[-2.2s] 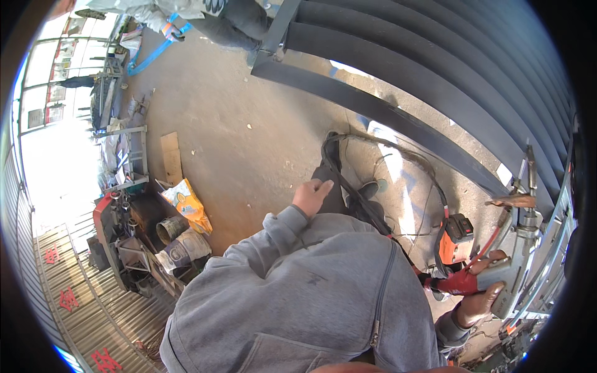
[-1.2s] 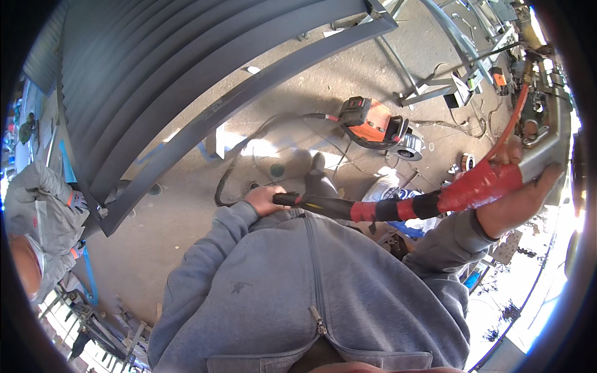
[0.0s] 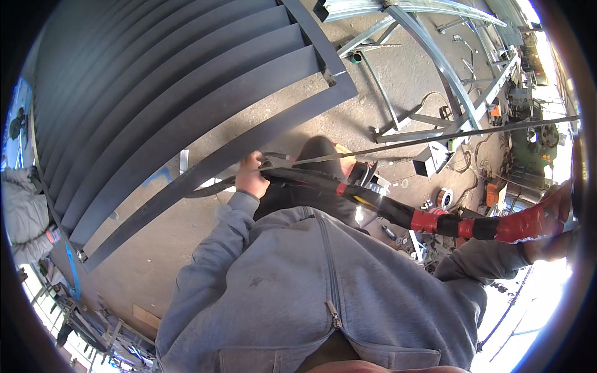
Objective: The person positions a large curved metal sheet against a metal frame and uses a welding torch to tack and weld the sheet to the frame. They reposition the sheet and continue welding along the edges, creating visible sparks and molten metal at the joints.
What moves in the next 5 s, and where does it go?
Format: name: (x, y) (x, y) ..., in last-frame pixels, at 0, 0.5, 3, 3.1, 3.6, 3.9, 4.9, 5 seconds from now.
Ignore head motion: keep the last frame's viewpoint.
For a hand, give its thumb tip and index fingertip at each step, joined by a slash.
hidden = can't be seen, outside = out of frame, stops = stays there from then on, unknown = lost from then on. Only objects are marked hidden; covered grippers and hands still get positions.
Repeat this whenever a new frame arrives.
silver handheld welding torch: (573, 200) (564, 103) hidden hidden hidden hidden (79, 242) (80, 259)
black welding cable with red tape: (359, 194) (356, 177) (319, 127) (295, 150) (212, 220) (166, 276) (135, 269) (131, 274)
left hand: (265, 176)/(261, 155) (265, 181)/(242, 167) (277, 184)/(268, 181) (254, 202)/(246, 199) (215, 234)/(203, 237) (233, 252)/(226, 251) (97, 266)/(99, 268) (90, 256)/(91, 257)

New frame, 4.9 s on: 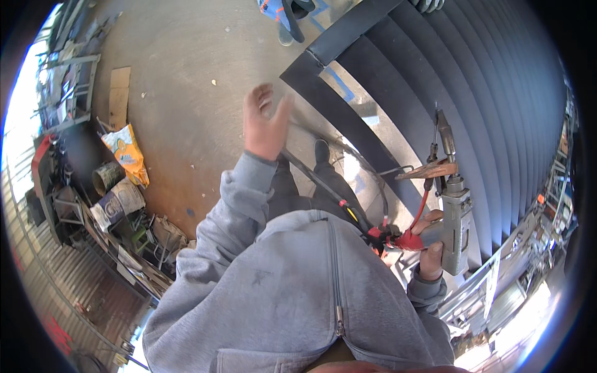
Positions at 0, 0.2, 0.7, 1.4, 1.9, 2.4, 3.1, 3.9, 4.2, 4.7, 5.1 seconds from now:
silver handheld welding torch: (455, 214) (440, 220) (415, 210) (433, 192) (432, 184) (417, 195) (396, 136) (387, 121) (386, 110) stops
black welding cable with red tape: (336, 198) (322, 189) (307, 179) (313, 175) (319, 172) (330, 182) (336, 157) (340, 148) (337, 137) (333, 133) (332, 133)
left hand: (289, 99)/(268, 86) (305, 79)/(276, 60) (313, 52)/(287, 39) (302, 54)/(285, 43) (270, 77)/(273, 82) (300, 90)/(291, 68) (292, 136)/(292, 132) (319, 131)/(320, 105) (305, 138)/(305, 120) (283, 155)/(280, 146) (263, 174)/(258, 171)
right hand: (436, 245)/(434, 215) (420, 248)/(415, 218) (387, 241)/(382, 219) (408, 221)/(405, 197) (405, 219)/(409, 195) (388, 230)/(408, 192) (377, 170)/(402, 124) (372, 153)/(389, 105) (370, 146)/(386, 95) stops

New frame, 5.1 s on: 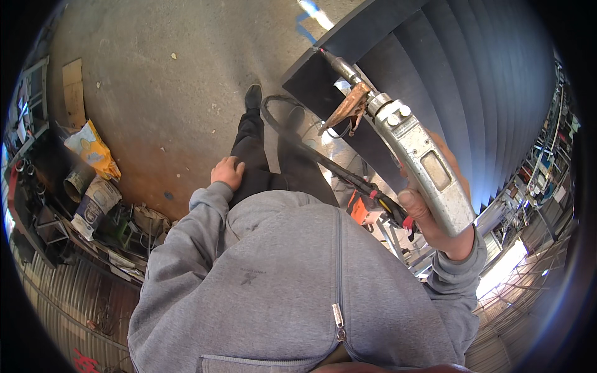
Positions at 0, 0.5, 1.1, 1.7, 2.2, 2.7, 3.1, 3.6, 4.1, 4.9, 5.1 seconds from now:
silver handheld welding torch: (419, 155) (416, 155) (419, 157) (422, 161) (425, 165) (425, 168) (425, 168) (424, 169) (425, 169) (441, 207) (435, 217)
black welding cable with red tape: (351, 177) (349, 181) (351, 185) (354, 186) (358, 187) (361, 187) (361, 186) (362, 185) (360, 186) (341, 204) (344, 207)
left hand: (243, 163)/(236, 159) (243, 165)/(236, 162) (243, 165)/(237, 163) (243, 165)/(237, 162) (244, 165)/(237, 161) (245, 165)/(238, 161) (245, 165)/(240, 162) (245, 165)/(239, 162) (244, 165)/(238, 161) (240, 150)/(235, 146) (233, 113)/(224, 104)
right hand: (395, 199)/(419, 132) (393, 198)/(421, 127) (395, 200)/(423, 131) (401, 201)/(425, 137) (404, 203)/(429, 141) (404, 206)/(427, 143) (401, 210)/(426, 145) (401, 208)/(425, 144) (401, 209)/(426, 145) (425, 246)/(428, 199) (419, 251)/(424, 208)

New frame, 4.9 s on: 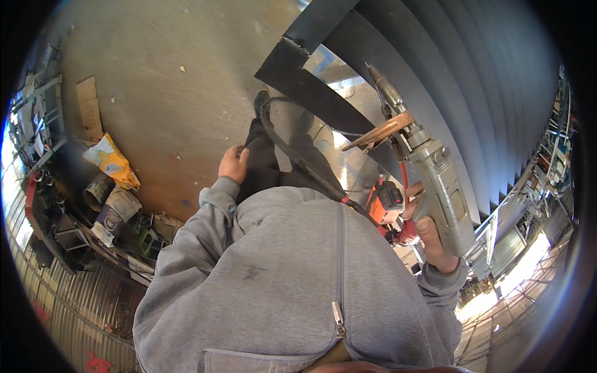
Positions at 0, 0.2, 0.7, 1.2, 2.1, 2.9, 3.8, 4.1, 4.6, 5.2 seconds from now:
silver handheld welding torch: (437, 182) (436, 197) (439, 216) (425, 252) (445, 331) (480, 309) (507, 256) (484, 242) (477, 246) (477, 246)
black welding cable with red tape: (326, 185) (334, 190) (368, 209) (402, 255) (411, 295) (443, 275) (463, 252) (459, 245) stops
left hand: (246, 149)/(242, 146) (231, 112)/(224, 105) (261, 32)/(250, 29) (237, 98)/(240, 100) (390, 271)/(390, 264) (401, 229)/(401, 221) (438, 233)/(441, 229) (431, 232)/(433, 226) (428, 235)/(429, 229) (427, 235)/(429, 230)
right hand: (420, 225)/(424, 176) (418, 234)/(425, 189) (425, 246)/(439, 203) (406, 266)/(434, 248) (436, 335)/(447, 322) (481, 313)/(485, 301) (504, 265)/(504, 254) (483, 252)/(484, 240) (474, 254)/(479, 242) (473, 254)/(479, 241)

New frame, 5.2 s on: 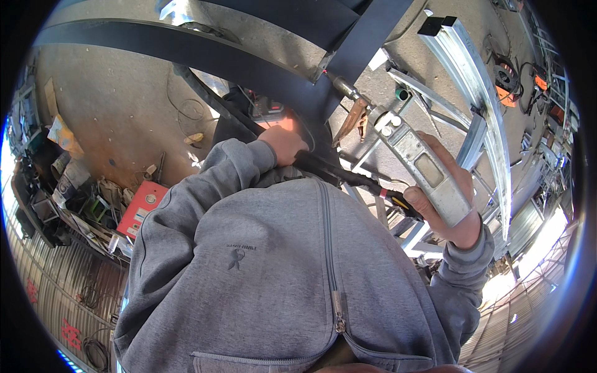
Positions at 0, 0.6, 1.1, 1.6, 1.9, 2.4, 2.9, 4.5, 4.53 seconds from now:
silver handheld welding torch: (416, 159) (408, 165) (410, 167) (415, 169) (417, 170) (419, 174) (421, 177) (415, 168) (415, 167)
right hand: (403, 196)/(417, 137) (398, 199)/(416, 137) (399, 202)/(419, 138) (403, 203)/(421, 144) (408, 204)/(425, 145) (407, 207)/(425, 151) (408, 209)/(426, 155) (398, 204)/(419, 144) (398, 203)/(419, 144)

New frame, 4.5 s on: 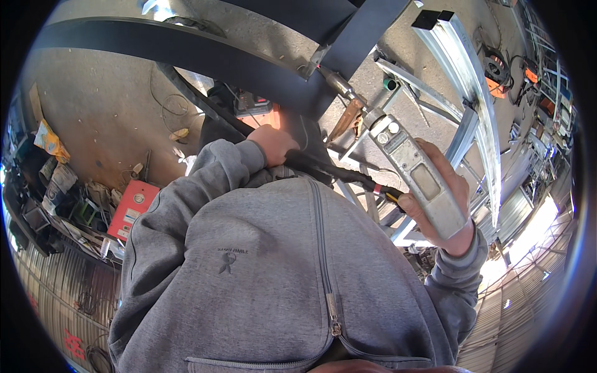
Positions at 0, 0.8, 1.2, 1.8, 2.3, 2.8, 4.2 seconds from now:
silver handheld welding torch: (412, 166) (414, 166) (414, 167) (417, 169) (419, 171) (421, 174) (424, 179)
right hand: (396, 203)/(416, 142) (397, 201)/(416, 141) (400, 201)/(418, 141) (402, 201)/(420, 142) (405, 202)/(422, 143) (404, 204)/(421, 149) (407, 210)/(426, 156)

